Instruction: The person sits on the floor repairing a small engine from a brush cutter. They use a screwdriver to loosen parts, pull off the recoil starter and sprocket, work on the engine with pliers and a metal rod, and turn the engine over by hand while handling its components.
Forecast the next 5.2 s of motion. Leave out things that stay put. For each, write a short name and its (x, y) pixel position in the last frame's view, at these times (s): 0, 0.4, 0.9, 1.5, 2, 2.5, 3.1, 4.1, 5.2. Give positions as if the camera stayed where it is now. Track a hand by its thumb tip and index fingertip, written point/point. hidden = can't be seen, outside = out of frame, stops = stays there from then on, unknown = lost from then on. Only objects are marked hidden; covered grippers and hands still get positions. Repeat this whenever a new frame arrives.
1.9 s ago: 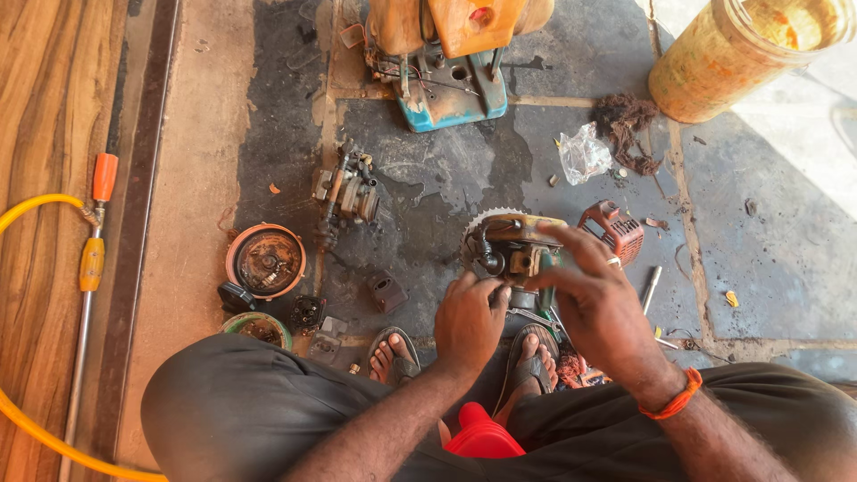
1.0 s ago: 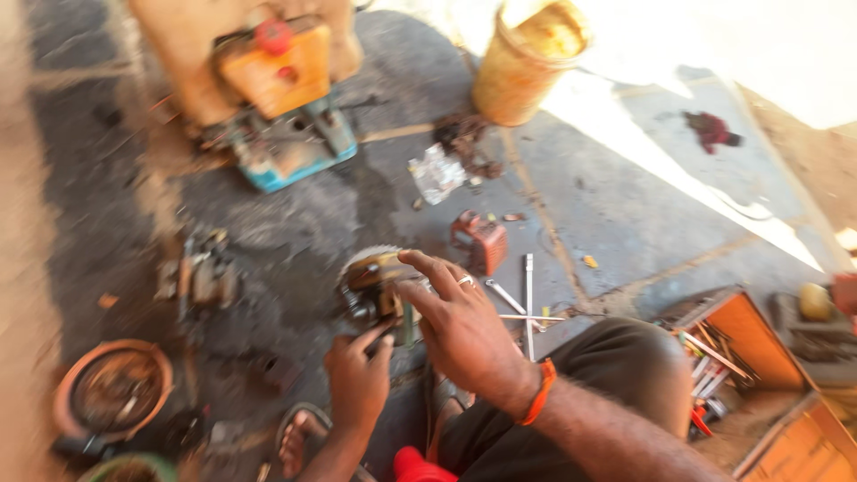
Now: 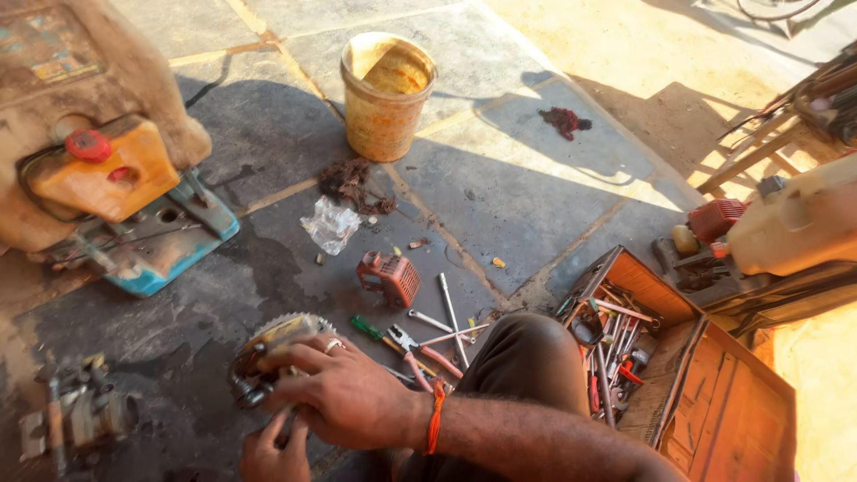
small engine with yellowish metal cover: (279, 359) (247, 391) (236, 403) (244, 400) (244, 400) (263, 396) (261, 395) (261, 380) (254, 371)
teal T-handle screwdriver: (264, 402) (247, 426) (222, 460) (233, 397) (292, 361) (289, 395) (273, 428) (247, 414) (226, 383)
left hand: (306, 407)/(295, 409) (256, 450)/(244, 433) (245, 464)/(235, 442) (227, 472)/(222, 463) (208, 441)/(227, 428) (212, 430)/(221, 431) (278, 448)/(193, 380) (270, 410)/(183, 374) (262, 417)/(186, 358)
right hand: (296, 414)/(264, 386) (201, 476)/outside (198, 481)/(162, 477) (228, 413)/(217, 383) (287, 378)/(287, 349) (289, 407)/(286, 384) (277, 445)/(284, 422) (244, 433)/(271, 422) (248, 416)/(218, 425)

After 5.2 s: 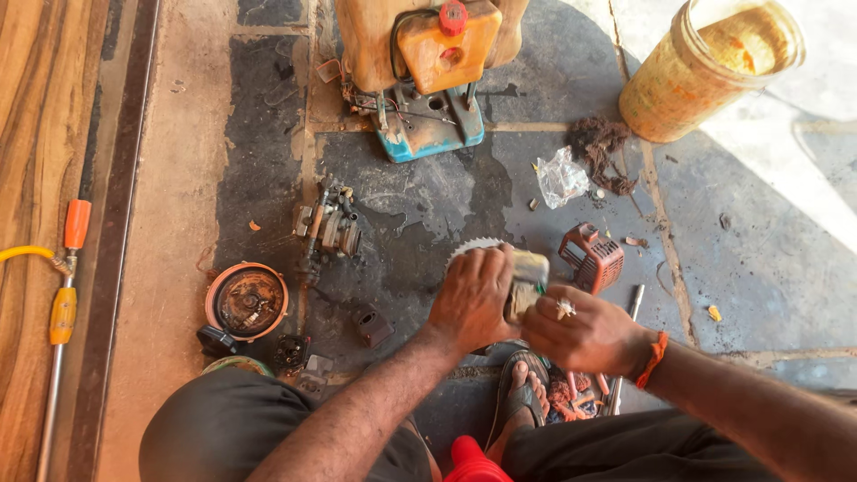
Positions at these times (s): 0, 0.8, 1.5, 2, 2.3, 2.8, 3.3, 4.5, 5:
small engine with yellowish metal cover: (516, 284) (525, 299) (526, 299) (529, 295) (531, 296) (529, 295) (526, 296) (532, 321) (518, 313)
teal T-handle screwdriver: (540, 291) (561, 336) (579, 348) (573, 343) (592, 350) (567, 344) (566, 348) (591, 351) (571, 360)
left hand: (530, 332)/(506, 247) (522, 366)/(507, 261) (561, 353)/(558, 341) (561, 351)/(563, 332) (568, 350)/(572, 336) (558, 350)/(562, 332) (563, 354)/(566, 337) (502, 318)/(488, 296) (480, 317)/(469, 301)
right hand: (539, 328)/(523, 321) (549, 380)/(552, 347) (599, 359)/(618, 320) (597, 367)/(586, 334) (611, 350)/(600, 324) (593, 367)/(576, 337) (593, 365)/(574, 345) (582, 369)/(576, 356) (587, 348)/(572, 334)

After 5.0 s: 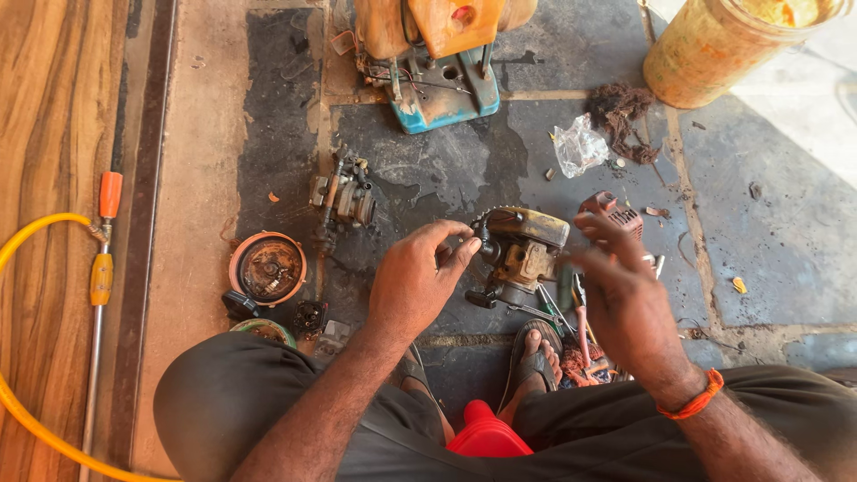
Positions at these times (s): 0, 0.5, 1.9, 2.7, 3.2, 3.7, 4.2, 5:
teal T-handle screwdriver: (565, 284) (562, 273) (559, 275) (560, 275) (545, 272) (561, 280) stops
left hand: (477, 245)/(468, 233) (478, 255)/(467, 243) (482, 260)/(469, 247) (485, 265)/(472, 250) (489, 268)/(477, 252) stops
right hand: (581, 273)/(566, 258) (557, 293)/(592, 242) (569, 302)/(550, 295) (565, 301)/(545, 285) (566, 287)/(548, 278) (578, 266)/(577, 251) (562, 297)/(590, 248) (557, 297)/(562, 253)

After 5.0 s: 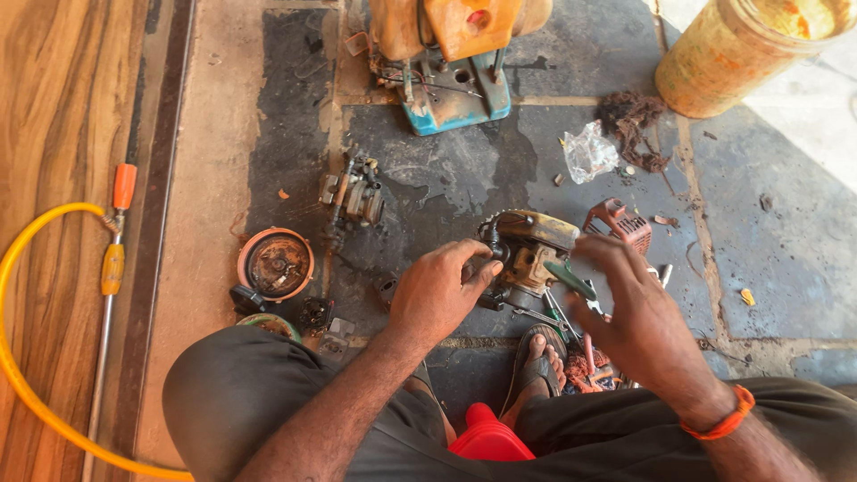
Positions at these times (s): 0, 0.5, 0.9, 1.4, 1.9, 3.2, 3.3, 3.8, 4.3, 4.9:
teal T-handle screwdriver: (569, 280) (568, 278) (571, 278) (569, 282) (567, 273) (681, 163) (687, 153) (697, 149) (678, 147) (634, 173)
left hand: (496, 268)/(485, 255) (498, 270)/(487, 255) (499, 269)/(486, 254) (501, 270)/(490, 257) (507, 274)/(493, 259) (582, 205)/(582, 195) (586, 189)/(587, 181) (588, 172)/(585, 159) (581, 162)/(576, 153) (546, 164)/(533, 175)
right hand: (568, 298)/(574, 254) (578, 295)/(563, 286) (577, 292)/(560, 275) (599, 270)/(590, 250) (586, 290)/(577, 259) (691, 173)/(674, 181) (696, 163)/(683, 166) (707, 160)/(696, 169) (698, 167)/(681, 191) (633, 183)/(646, 165)

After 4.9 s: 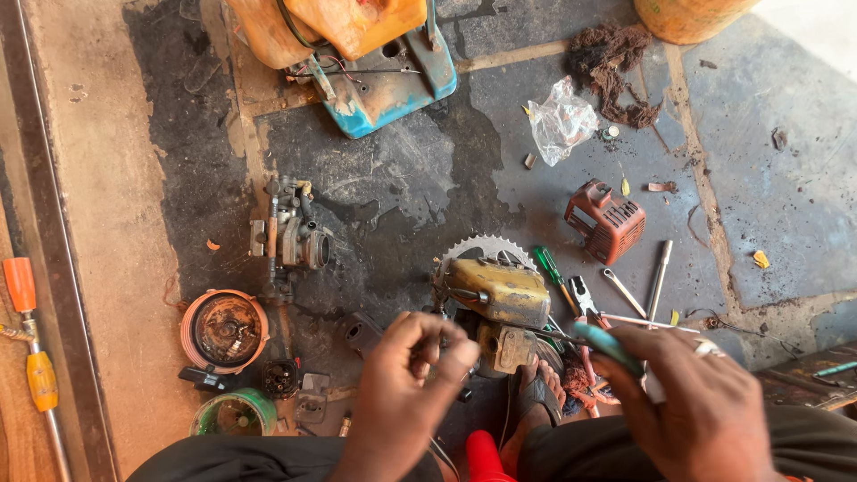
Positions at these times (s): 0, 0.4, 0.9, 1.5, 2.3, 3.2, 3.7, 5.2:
small engine with yellowish metal cover: (494, 305) (504, 308) (502, 309) (496, 310) (492, 318) (506, 337) (487, 351) (491, 347)
teal T-handle screwdriver: (603, 345) (564, 344) (536, 355) (499, 408) outside outside outside outside
left hand: (463, 350)/(453, 342) (527, 380)/(462, 282) (519, 385)/(462, 276) (486, 424)/(441, 346) outside/(394, 410) outside/(424, 455) outside outside
right hand: (603, 364)/(621, 334) (559, 360)/(571, 334) (532, 367)/(550, 344) (479, 418)/(516, 424) (432, 475)/outside outside outside outside

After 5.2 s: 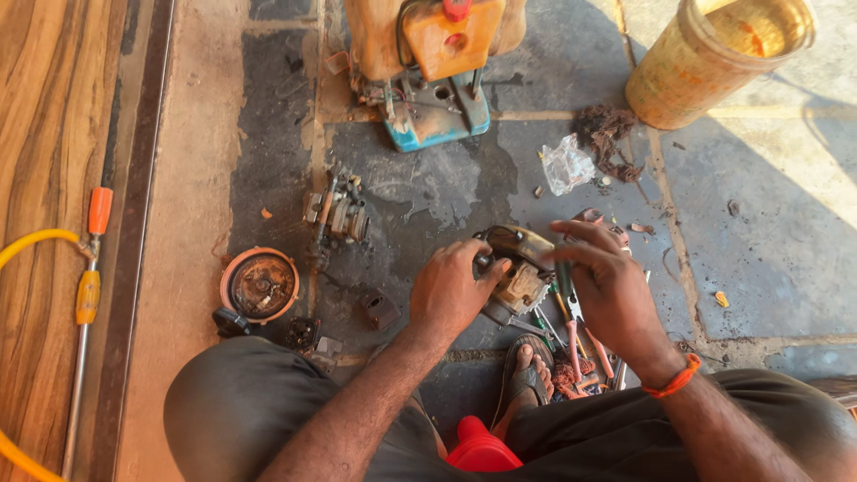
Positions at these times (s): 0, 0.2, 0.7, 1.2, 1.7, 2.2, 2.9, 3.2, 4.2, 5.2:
small engine with yellowish metal cover: (514, 274) (519, 274) (511, 278) (508, 276) (512, 275) (513, 271) (515, 267) (515, 265) (528, 241) (571, 187)
teal T-handle screwdriver: (562, 276) (563, 268) (548, 269) (551, 279) (551, 264) (547, 267) (553, 257) (557, 259) (568, 245) (604, 195)
left hand: (507, 266)/(484, 253) (507, 266)/(485, 252) (498, 266)/(477, 256) (491, 258)/(472, 251) (492, 256)/(473, 246) (494, 258)/(475, 248) (499, 252)/(479, 243) (500, 249)/(482, 240) (515, 223)/(496, 217) (615, 214)/(578, 210)
right hand: (569, 266)/(548, 254) (557, 287)/(563, 252) (554, 284)/(540, 278) (565, 267)/(550, 252) (555, 294)/(571, 236) (550, 287)/(535, 255) (557, 281)/(577, 234) (575, 258)/(586, 215) (568, 266)/(587, 227) (619, 196)/(620, 184)

